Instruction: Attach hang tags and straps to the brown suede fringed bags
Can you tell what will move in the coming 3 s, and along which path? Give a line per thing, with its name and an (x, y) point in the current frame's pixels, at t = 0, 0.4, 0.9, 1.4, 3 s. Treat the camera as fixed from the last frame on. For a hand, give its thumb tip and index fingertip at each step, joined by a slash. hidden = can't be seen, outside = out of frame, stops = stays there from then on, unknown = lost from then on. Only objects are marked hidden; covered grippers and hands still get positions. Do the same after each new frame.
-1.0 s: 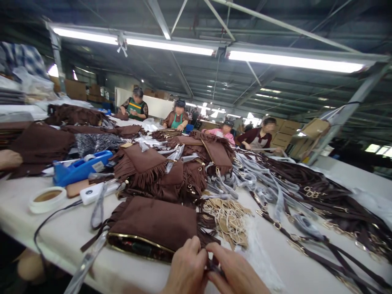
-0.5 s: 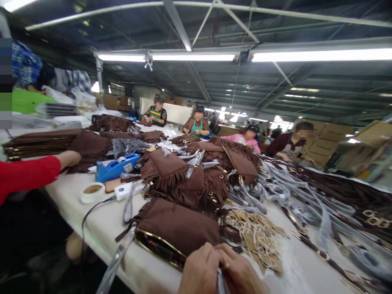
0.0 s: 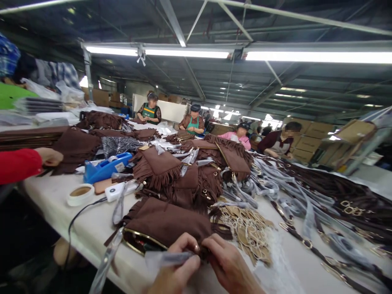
brown suede fringed bag: (167, 227) (166, 227) (167, 229) (169, 233) (177, 237)
left hand: (199, 255)/(195, 256) (194, 245)/(194, 242) (201, 256)/(202, 256) (208, 271)/(209, 271) (141, 256)/(148, 229)
right hand: (208, 252)/(200, 253) (207, 280)/(194, 246) (206, 264)/(200, 242) (221, 270)/(216, 290) (223, 286)/(215, 268)

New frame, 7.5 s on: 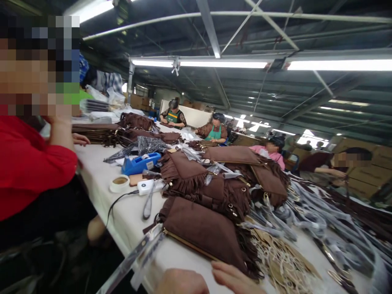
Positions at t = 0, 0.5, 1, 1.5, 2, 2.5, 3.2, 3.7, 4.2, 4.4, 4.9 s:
brown suede fringed bag: (201, 231) (199, 228) (201, 228) (199, 225) (200, 227) (199, 222) (197, 223) (195, 221) (195, 221) (195, 220) (193, 217)
kraft paper hang tag with string: (226, 251) (176, 278) (184, 266) (185, 268) (187, 262) (189, 258) hidden hidden hidden hidden hidden
left hand: outside (152, 238)/(156, 241) (153, 237)/(157, 236) (162, 228)/(160, 237) (154, 235)/(164, 236) (152, 241)/(155, 248) (157, 247)/(161, 254) (154, 242)/(159, 250) (152, 247)/(159, 249) (153, 247)/(160, 249) (157, 246)/(160, 250)

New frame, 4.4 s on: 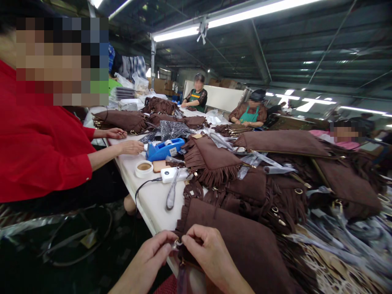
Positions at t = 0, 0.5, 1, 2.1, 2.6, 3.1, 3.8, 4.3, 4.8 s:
brown suede fringed bag: (234, 245) (231, 244) (225, 245) (233, 244) (303, 281) stops
kraft paper hang tag with string: hidden hidden hidden hidden hidden hidden (191, 256) (186, 250) (181, 245)
left hand: (174, 244)/(182, 246) (178, 246)/(182, 249) (179, 246)/(179, 250) (180, 243)/(177, 253) unknown
right hand: (186, 236)/(187, 250) (185, 236)/(185, 251) (183, 247)/(182, 253) (180, 242)/(177, 251) unknown

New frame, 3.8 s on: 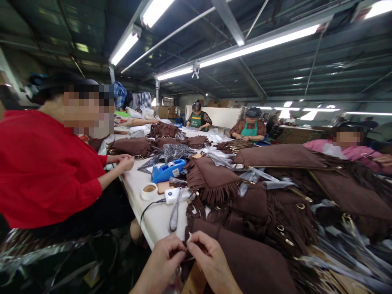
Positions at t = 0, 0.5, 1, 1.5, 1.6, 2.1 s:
kraft paper hang tag with string: (195, 279) (190, 274) (185, 268) (188, 280) (183, 280) (190, 254)

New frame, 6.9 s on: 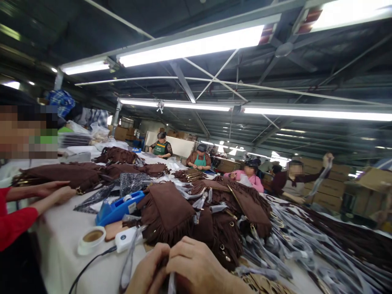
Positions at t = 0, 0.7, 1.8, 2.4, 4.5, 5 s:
brown suede fringed bag: (184, 286) (183, 292) outside outside hidden hidden
plastic-wrapped strap with gold clasps: hidden hidden hidden hidden (350, 274) (304, 242)
left hand: (172, 264)/(174, 267) (164, 243)/(168, 244) outside outside outside (314, 290)/(316, 289)

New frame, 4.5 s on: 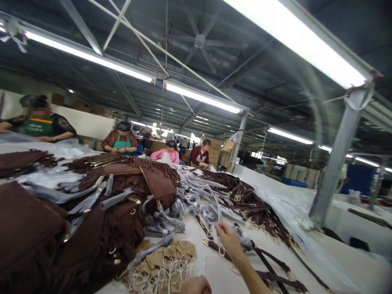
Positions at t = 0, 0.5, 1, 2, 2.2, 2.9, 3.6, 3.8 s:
plastic-wrapped strap with gold clasps: (211, 214) (194, 201) (192, 234) outside outside outside outside outside
left hand: outside (192, 240)/(194, 237) unknown
right hand: (216, 220)/(217, 232) (187, 210)/(188, 207) (192, 212)/(193, 221) outside outside (31, 280)/outside outside outside

